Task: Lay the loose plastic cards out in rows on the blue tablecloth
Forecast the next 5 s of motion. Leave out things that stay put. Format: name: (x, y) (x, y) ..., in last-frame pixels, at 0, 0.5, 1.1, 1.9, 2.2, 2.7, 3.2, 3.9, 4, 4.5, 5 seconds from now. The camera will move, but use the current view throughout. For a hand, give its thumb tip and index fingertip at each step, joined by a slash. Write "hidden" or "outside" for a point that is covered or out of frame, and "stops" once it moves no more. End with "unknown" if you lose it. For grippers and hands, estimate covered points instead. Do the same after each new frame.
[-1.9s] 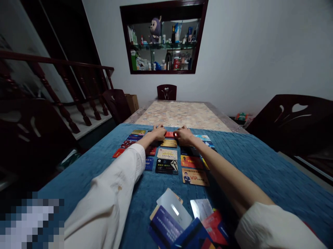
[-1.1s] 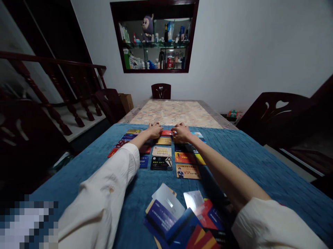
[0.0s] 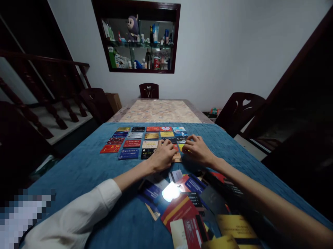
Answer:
dark gray card with round logo: (213, 201) (213, 201) (220, 197) (220, 192) (216, 181) (213, 179) (220, 178) (218, 182) (217, 182) (212, 183) (209, 179)
left hand: (173, 157)/(175, 156) (202, 189)/(200, 184) (228, 219)/(211, 194) (217, 201)/(209, 200) (204, 182)/(203, 189) (199, 177)/(202, 181) (202, 180)/(205, 185) (208, 184)/(216, 179) (210, 183)/(215, 182) (199, 176)/(204, 178) (194, 172)/(199, 172)
right hand: (183, 150)/(183, 152) (208, 169)/(206, 172) (226, 188)/(216, 183) (227, 192)/(216, 188) (223, 184)/(217, 182) (224, 184)/(216, 178) (229, 178)/(225, 178) (223, 181)/(217, 178) (221, 181)/(216, 179) (218, 185)/(209, 174) (220, 184)/(211, 170)

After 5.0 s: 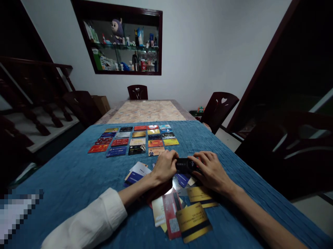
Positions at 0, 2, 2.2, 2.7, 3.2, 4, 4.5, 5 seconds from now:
dark gray card with round logo: (185, 165) (175, 149) stops
blue card with white text: (183, 179) (183, 179) (183, 179) (183, 179) (183, 179) (183, 179) (177, 175) (177, 172)
left hand: (174, 161)/(178, 161) (170, 155)/(168, 151) (171, 155)/(169, 151) (171, 154)/(171, 154) (169, 156)/(172, 155) (166, 175)/(181, 176) (171, 176)/(178, 175) (173, 173)/(178, 174)

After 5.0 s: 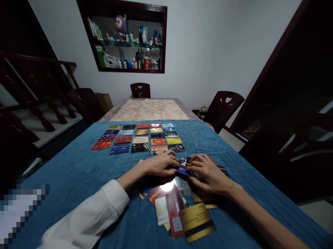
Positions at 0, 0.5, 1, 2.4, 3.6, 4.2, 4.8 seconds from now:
blue card with white text: (183, 171) (184, 164) (188, 165) (182, 162) (181, 162) (179, 162) (168, 161)
left hand: (176, 172)/(181, 172) (175, 162)/(180, 164) (175, 162)/(181, 163) (180, 165)/(183, 166) (172, 162)/(175, 161) (169, 164)/(175, 156) (157, 166)/(163, 154)
right hand: (190, 178)/(184, 173) (192, 165)/(188, 166) (192, 169)/(191, 167) (187, 162)/(183, 162) (189, 165)/(184, 158) (187, 165)/(183, 157) (173, 164)/(172, 154)

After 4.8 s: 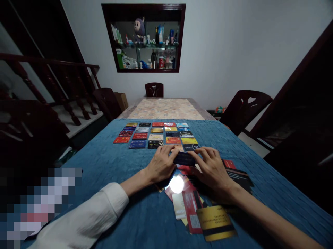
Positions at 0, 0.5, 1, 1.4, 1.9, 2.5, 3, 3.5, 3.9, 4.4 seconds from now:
blue card with white text: (184, 158) (165, 151) (146, 145) (139, 143) stops
left hand: (173, 162)/(180, 151) (157, 157)/(163, 144) (139, 150)/(147, 140) (132, 148)/(138, 140) (130, 149)/(136, 142) (129, 149)/(134, 145) (130, 149)/(134, 146) (130, 146)/(136, 142) (144, 146)/(148, 145) (181, 177)/(181, 174)
right hand: (191, 162)/(189, 152) (172, 156)/(170, 145) (155, 150)/(154, 140) (146, 148)/(146, 141) (143, 148)/(144, 145) (142, 148)/(142, 145) (144, 147)/(143, 146) (147, 146)/(147, 142) (161, 144)/(161, 144) (185, 157)/(185, 158)

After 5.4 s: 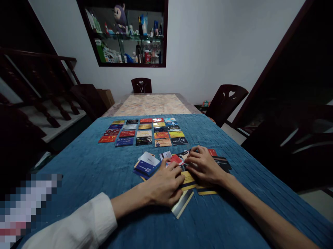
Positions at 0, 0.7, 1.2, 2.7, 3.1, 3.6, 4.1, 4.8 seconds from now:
gold card with black stripe: (188, 181) (184, 178) (182, 171) (177, 162) (175, 159) (173, 156) (166, 147) (150, 130)
left hand: (184, 192)/(182, 183) (180, 188)/(178, 181) (177, 175)/(174, 179) (165, 163)/(174, 157) (164, 162)/(173, 156) (164, 160)/(170, 147) (160, 153)/(164, 140) (144, 137)/(148, 129)
right hand: (187, 166)/(185, 164) (190, 183)/(187, 176) (188, 173)/(185, 172) (185, 164)/(180, 155) (185, 161)/(181, 152) (184, 158)/(180, 149) (175, 151)/(170, 141) (158, 136)/(156, 128)

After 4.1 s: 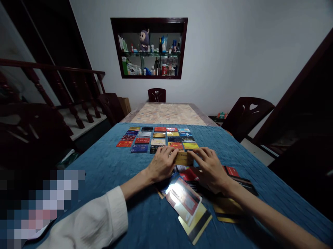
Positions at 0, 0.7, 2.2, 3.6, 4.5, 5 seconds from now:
gold card with black stripe: (184, 158) (166, 138) (159, 134) stops
left hand: (175, 163)/(179, 151) (159, 145)/(163, 137) (152, 140)/(156, 137) (159, 141)/(163, 138) (188, 170)/(195, 164) (205, 176)/(210, 170)
right hand: (191, 163)/(186, 152) (173, 145)/(171, 137) (165, 137)/(163, 136) (175, 142)/(172, 140) (203, 164)/(200, 162) (216, 176)/(214, 169)

